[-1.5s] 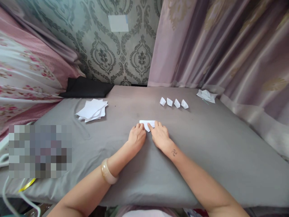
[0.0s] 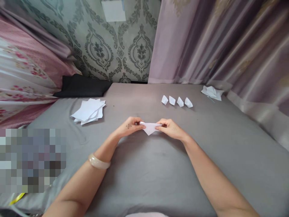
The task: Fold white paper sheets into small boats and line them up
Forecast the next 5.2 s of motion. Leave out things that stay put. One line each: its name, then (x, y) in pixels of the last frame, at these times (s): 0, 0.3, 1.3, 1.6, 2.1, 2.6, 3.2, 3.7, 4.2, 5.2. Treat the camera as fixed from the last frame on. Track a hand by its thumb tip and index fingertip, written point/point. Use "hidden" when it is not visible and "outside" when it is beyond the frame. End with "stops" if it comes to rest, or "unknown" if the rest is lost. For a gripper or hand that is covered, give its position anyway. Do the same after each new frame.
left hand: (145, 126)/(145, 127) (144, 124)/(144, 125) (142, 126)/(141, 128) (142, 126)/(140, 128) (142, 126)/(140, 129) (141, 126)/(139, 128) (147, 133)/(148, 132) (129, 136)/(136, 131) (141, 136)/(147, 127) (151, 129)/(149, 130)
right hand: (157, 127)/(154, 128) (159, 123)/(155, 125) (158, 128)/(158, 130) (158, 127)/(159, 131) (157, 127)/(161, 132) (157, 128)/(160, 132) (154, 128)/(148, 125) (143, 137)/(142, 128) (148, 137)/(147, 128) (166, 121)/(161, 119)

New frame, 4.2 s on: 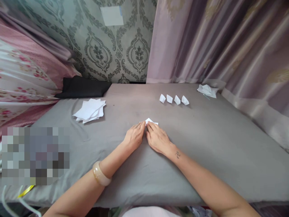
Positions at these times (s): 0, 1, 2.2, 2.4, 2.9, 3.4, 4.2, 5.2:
left hand: (140, 132)/(145, 123) (149, 126)/(148, 127) (150, 118)/(151, 120) (150, 118)/(151, 119) (150, 117)/(153, 117) (151, 118)/(155, 118) (152, 119)/(155, 117) (149, 116)/(150, 118)
right hand: (147, 132)/(145, 125) (163, 118)/(159, 117) (154, 123)/(154, 118) (154, 123)/(151, 118) (152, 123)/(150, 114) (153, 120)/(150, 115) (153, 118)/(151, 120) (151, 122)/(150, 127)

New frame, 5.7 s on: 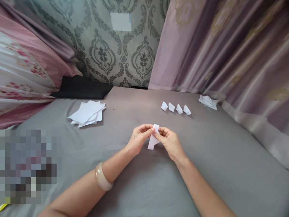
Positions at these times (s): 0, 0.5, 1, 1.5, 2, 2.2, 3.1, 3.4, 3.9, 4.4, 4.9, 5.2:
folded white paper sheet: (154, 138) (152, 140) (151, 142) (151, 141) (148, 142) (153, 142) (154, 146) (157, 144) (164, 147) (160, 128) (164, 134) (163, 132)
left hand: (155, 129)/(155, 129) (153, 129)/(153, 131) (152, 130)/(151, 132) (152, 129)/(152, 132) (152, 128)/(149, 132) (154, 128)/(153, 132) (156, 132)/(153, 135) (155, 132)/(156, 133) (155, 138)/(160, 137) (159, 139)/(157, 143) (161, 144)/(158, 148) (160, 141)/(159, 143)
right hand: (153, 132)/(153, 130) (155, 131)/(155, 129) (155, 133)/(151, 130) (157, 135)/(150, 129) (156, 136)/(149, 131) (159, 130)/(155, 131) (154, 135)/(152, 136) (157, 134)/(157, 136) (159, 136)/(161, 139) (156, 136)/(154, 133) (164, 131)/(161, 131) (164, 130)/(162, 131)

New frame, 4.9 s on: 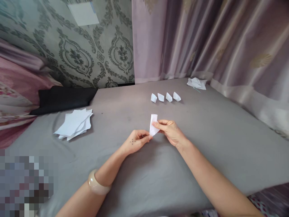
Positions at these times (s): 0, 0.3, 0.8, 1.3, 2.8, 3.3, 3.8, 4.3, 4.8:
folded white paper sheet: (154, 127) (153, 125) (147, 127) (145, 128) (148, 129) (148, 129) (148, 127) (146, 128) (146, 128)
left hand: (153, 137)/(152, 141) (152, 134)/(152, 136) (145, 126)/(146, 125) (142, 123)/(144, 123) (144, 125)/(146, 124) stops
right hand: (153, 124)/(151, 124) (152, 122)/(152, 124) (147, 127)/(146, 129) (149, 125)/(150, 124) (150, 126)/(150, 123) (150, 126)/(151, 123) (149, 126)/(148, 124) (150, 127)/(146, 126) (153, 130)/(145, 127)

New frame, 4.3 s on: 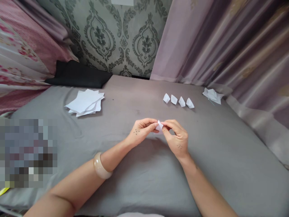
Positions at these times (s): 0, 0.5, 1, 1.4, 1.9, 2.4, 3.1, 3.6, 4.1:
folded white paper sheet: (159, 127) (159, 127) (159, 127) (160, 126) (159, 128) (160, 128) (158, 132) (155, 131) (153, 132)
right hand: (163, 126)/(160, 125) (165, 130)/(159, 126) (163, 127)/(160, 126) (163, 130)/(161, 121) (164, 131)/(159, 127) (164, 129)/(160, 129) (160, 127)/(158, 129) (158, 127)/(154, 122) (157, 126)/(153, 119)

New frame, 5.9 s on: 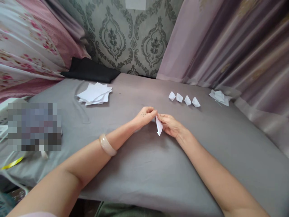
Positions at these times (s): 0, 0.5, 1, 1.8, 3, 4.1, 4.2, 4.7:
folded white paper sheet: (159, 125) (157, 124) (163, 120) (159, 114) (154, 114) (155, 117) (155, 119) (155, 119)
left hand: (157, 112)/(153, 117) (158, 108)/(153, 116) (165, 117)/(161, 120) (157, 118)/(155, 118) (155, 115)/(158, 111) (156, 113)/(161, 114) (158, 111)/(160, 115) (159, 111)/(159, 113)
right hand: (156, 114)/(157, 120) (158, 114)/(156, 118) (168, 112)/(165, 117) (161, 114)/(160, 110) (161, 118)/(159, 114) (161, 121)/(155, 110) (161, 122)/(155, 110) (158, 114)/(155, 114)

